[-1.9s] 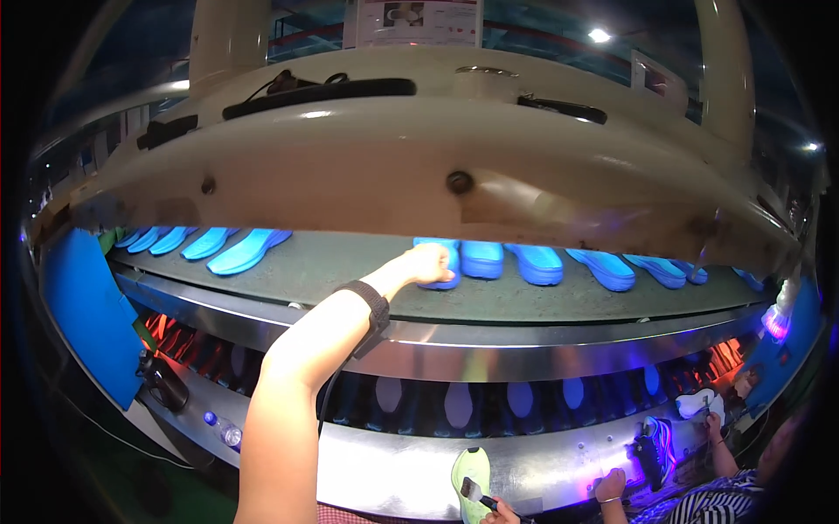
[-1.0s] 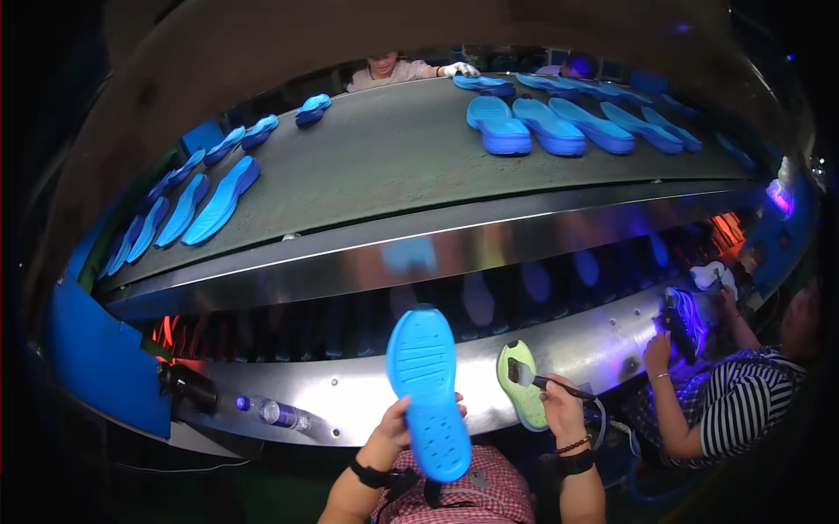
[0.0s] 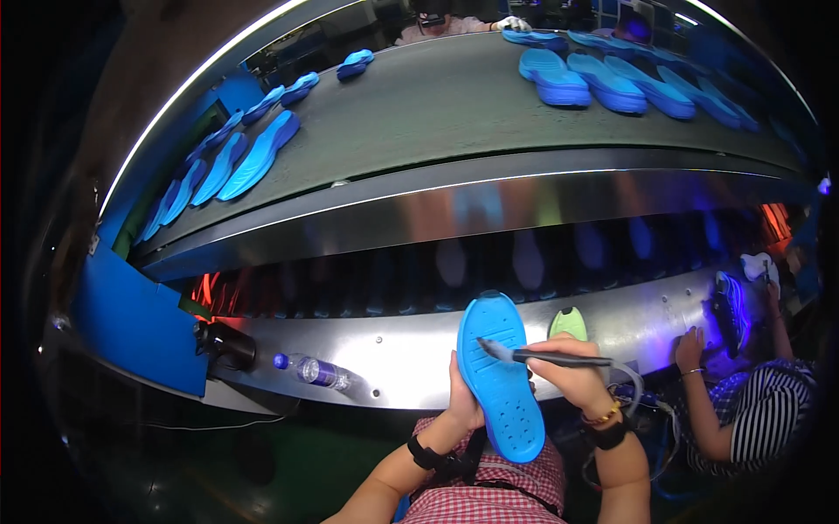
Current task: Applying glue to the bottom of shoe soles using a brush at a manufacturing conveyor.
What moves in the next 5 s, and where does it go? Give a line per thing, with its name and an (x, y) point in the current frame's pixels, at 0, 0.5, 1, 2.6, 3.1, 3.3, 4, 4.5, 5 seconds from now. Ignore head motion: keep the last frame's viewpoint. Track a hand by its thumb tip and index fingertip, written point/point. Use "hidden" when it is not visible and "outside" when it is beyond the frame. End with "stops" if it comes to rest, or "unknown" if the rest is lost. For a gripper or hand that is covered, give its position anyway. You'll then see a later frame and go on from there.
blue shoe sole: (499, 376) (471, 354) (435, 337) (446, 331) (452, 324) (460, 326) (548, 313) (530, 377) (520, 369)
black-handled glue brush: (540, 355) (539, 409) (540, 414) (551, 386) (551, 383) (555, 388) (550, 409) (563, 407) (590, 410)
left hand: (447, 349)/(508, 343) (418, 347)/(488, 328) (369, 344)/(440, 303) (379, 335)/(455, 298) (385, 328)/(459, 294) (398, 341)/(467, 303) (485, 354)/(519, 336) (485, 369)/(512, 377) (460, 369)/(483, 368)
right hand: (530, 378)/(527, 359) (525, 413)/(517, 396) (531, 422)/(525, 407) (544, 401)/(537, 388) (545, 391)/(540, 378) (548, 394)/(542, 381) (542, 424)/(536, 412) (563, 416)/(550, 409) (582, 424)/(572, 412)

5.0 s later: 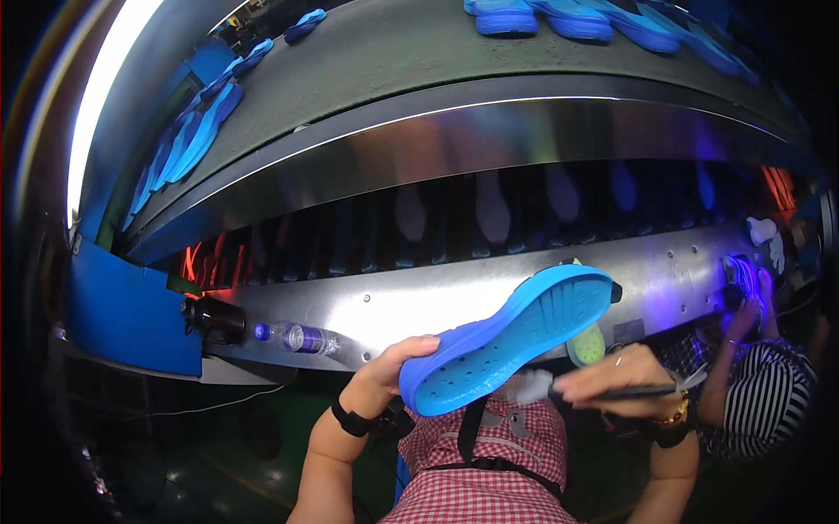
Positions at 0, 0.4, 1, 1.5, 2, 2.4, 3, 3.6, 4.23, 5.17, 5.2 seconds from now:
blue shoe sole: (509, 338) (495, 335) (486, 347) (446, 334) (447, 318) (440, 311) (432, 309) (439, 295) (479, 256) stops
black-handled glue brush: (590, 390) (581, 361) (548, 350) (538, 398) (531, 392) (543, 411) (548, 400) (561, 354) (549, 355) (546, 369) (546, 369)
left hand: (436, 342)/(467, 335) (414, 345)/(457, 340) (425, 315)/(494, 304) (378, 322)/(435, 292) (375, 317)/(434, 280) (366, 310)/(434, 268) (357, 313)/(421, 267) (359, 295)/(428, 252) (435, 320)/(486, 279) stops
right hand: (580, 405)/(569, 393) (577, 372)/(571, 356) (538, 358)/(534, 346) (528, 409)/(521, 397) (518, 404)/(512, 387) (526, 412)/(517, 400) (539, 416)/(529, 400) (556, 364)/(548, 349) (549, 358)/(542, 346) (540, 378)/(530, 361) (540, 381)/(530, 364)

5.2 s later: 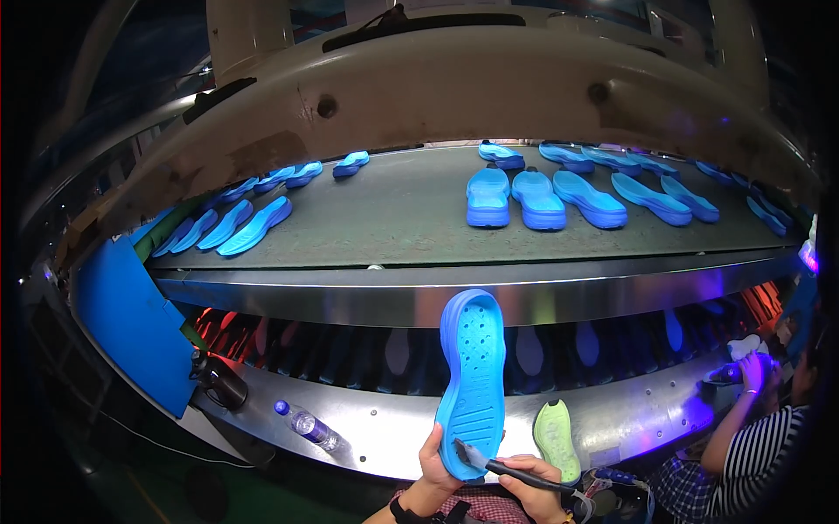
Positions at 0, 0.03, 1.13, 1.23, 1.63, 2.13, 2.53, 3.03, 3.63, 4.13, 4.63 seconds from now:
blue shoe sole: (472, 384) (472, 384) (486, 374) (485, 373) (499, 374) (536, 448) (521, 452) (513, 448) (521, 425) (513, 417) (505, 432)
black-handled glue brush: (511, 473) (511, 473) (514, 477) (519, 480) (519, 491) (538, 487) (567, 494) (583, 474) (532, 459) (533, 455) (533, 425)
left hand: (432, 421)/(472, 406) (432, 421)/(472, 406) (445, 414)/(483, 404) (446, 413)/(487, 404) (446, 411)/(484, 404) (500, 438)/(514, 447) (493, 439)/(505, 449) (487, 445)/(492, 452) (476, 435)/(497, 434) (470, 431)/(492, 428) (484, 438)/(500, 435)
right hand: (506, 478)/(499, 468) (505, 480)/(498, 470) (503, 484)/(502, 469) (508, 491)/(503, 475) (509, 500)/(504, 486) (539, 497)/(524, 490) (564, 499)/(545, 498) (570, 483)/(560, 476) (529, 460)/(523, 454) (527, 456)/(525, 447) (523, 432)/(530, 415)

